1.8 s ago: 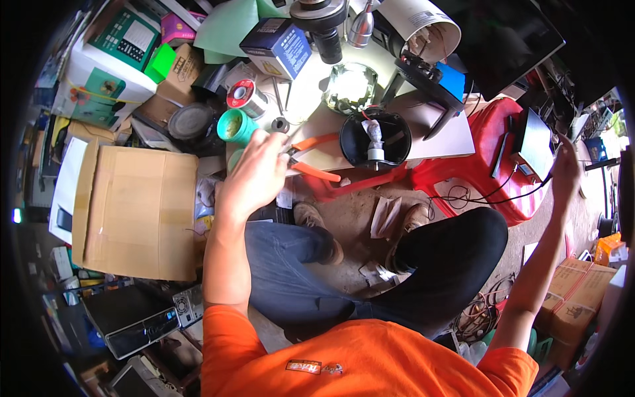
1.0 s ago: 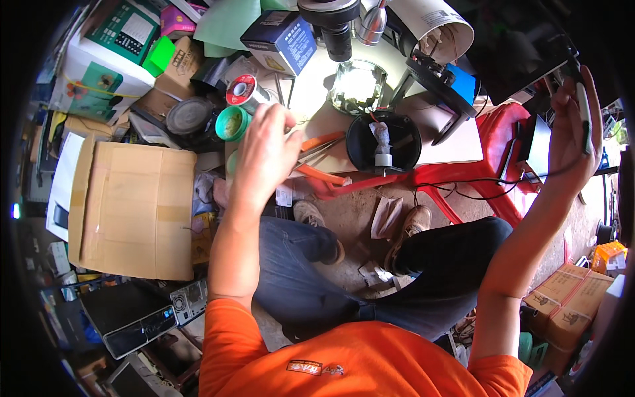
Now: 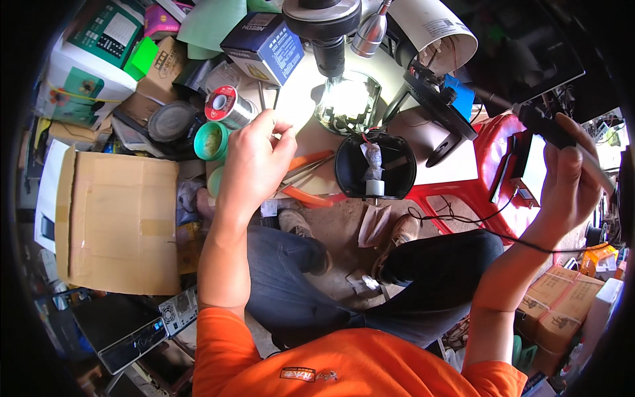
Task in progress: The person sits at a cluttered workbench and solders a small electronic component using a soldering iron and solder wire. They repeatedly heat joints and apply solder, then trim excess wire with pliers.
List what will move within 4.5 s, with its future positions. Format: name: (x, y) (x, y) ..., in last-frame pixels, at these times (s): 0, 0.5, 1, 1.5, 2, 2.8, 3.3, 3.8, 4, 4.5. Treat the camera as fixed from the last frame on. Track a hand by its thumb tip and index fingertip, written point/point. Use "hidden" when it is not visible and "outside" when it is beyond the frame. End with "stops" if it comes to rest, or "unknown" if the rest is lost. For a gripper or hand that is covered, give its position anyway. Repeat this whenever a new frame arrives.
soldering iron with white handle: (561, 136) (457, 69) (442, 77) (446, 70) (436, 57) (420, 58) (417, 62) (421, 60) (414, 61) (412, 63)
strand of solder wire: (288, 131) (317, 112) hidden hidden hidden (329, 108) stops
left hand: (292, 131)/(288, 129) (308, 115)/(301, 111) (317, 126)/(313, 123) (322, 126)/(317, 125) (325, 122)/(316, 118) (321, 119)/(318, 113) stops
right hand: (567, 143)/(563, 115) (453, 67)/(444, 56) (420, 77)/(416, 75) (418, 72)/(415, 75) (410, 53)/(410, 64) (390, 62)/(388, 64) (384, 68)/(390, 68) (387, 62)/(391, 65) (382, 64)/(386, 68) (376, 74)/(384, 72)

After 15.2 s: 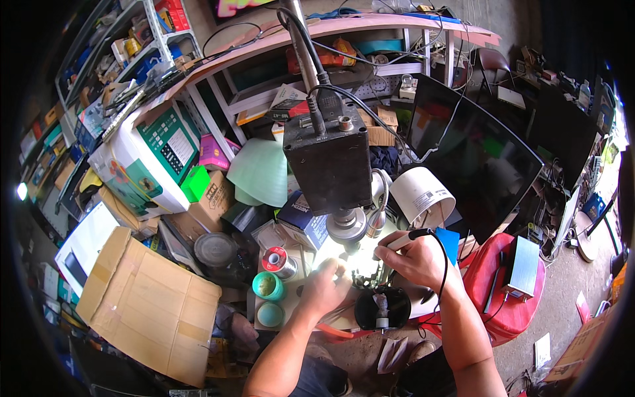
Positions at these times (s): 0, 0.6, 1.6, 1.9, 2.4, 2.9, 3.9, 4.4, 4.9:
soldering iron with white handle: (397, 242) (399, 242) (403, 242) (404, 242) (404, 242) (404, 243) (404, 242) (465, 251) (556, 287)
left hand: (346, 275)/(342, 269) (349, 271)/(340, 271) (346, 275)/(341, 271) (346, 276)/(341, 271) (346, 276)/(340, 272) (345, 277)/(340, 273) (346, 277)/(341, 273) (333, 276)/(329, 274) (313, 266)/(319, 260)
right hand: (385, 253)/(388, 252) (384, 253)/(388, 251) (386, 251)/(390, 247) (388, 251)/(391, 248) (388, 250)/(391, 247) (388, 251)/(391, 248) (388, 250)/(390, 247) (445, 251)/(443, 247) (550, 275)/(553, 261)

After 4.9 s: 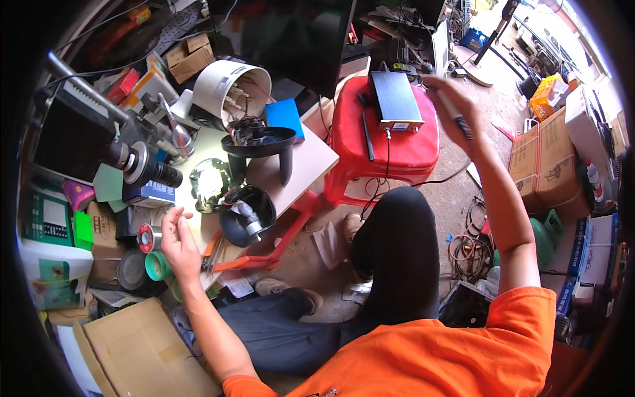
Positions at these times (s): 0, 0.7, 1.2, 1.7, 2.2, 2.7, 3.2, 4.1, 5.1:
soldering iron with white handle: (444, 101) (413, 98) (415, 96) (416, 95) (405, 98) stops
metal tweezers: hidden (224, 248) (224, 248) (224, 248) (224, 248) (224, 267) (226, 293) (241, 166) (239, 173)
left hand: (181, 220)/(182, 211) (195, 221)/(191, 207) (194, 221)/(192, 209) (187, 221)/(188, 211) (184, 223)/(180, 209) (186, 221)/(181, 209) (191, 220)/(187, 207) (223, 218)/(215, 208) (223, 215)/(214, 209)
right hand: (428, 91)/(423, 76) (420, 109)/(400, 84) (422, 100)/(407, 89) (428, 99)/(407, 86) (337, 177)/(321, 164) (231, 255)/(229, 246) (240, 271)/(221, 265) (222, 179)/(217, 172) (227, 185)/(222, 174)

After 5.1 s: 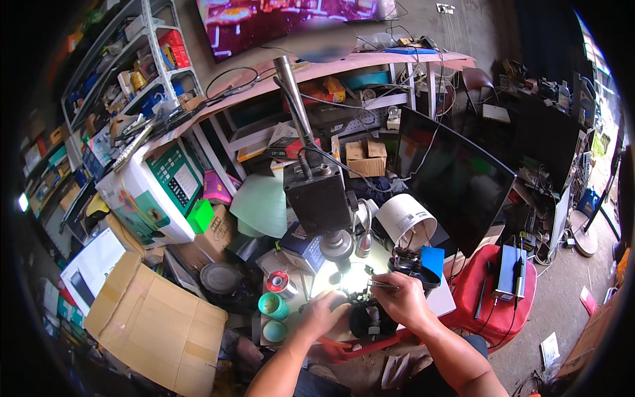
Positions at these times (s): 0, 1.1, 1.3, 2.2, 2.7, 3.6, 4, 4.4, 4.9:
metal tweezers: (382, 285) (388, 278) (393, 275) (380, 275) stops
right hand: (374, 290)/(375, 281) (383, 282)/(386, 275) (382, 281)/(387, 273) (369, 280)/(373, 275) stops

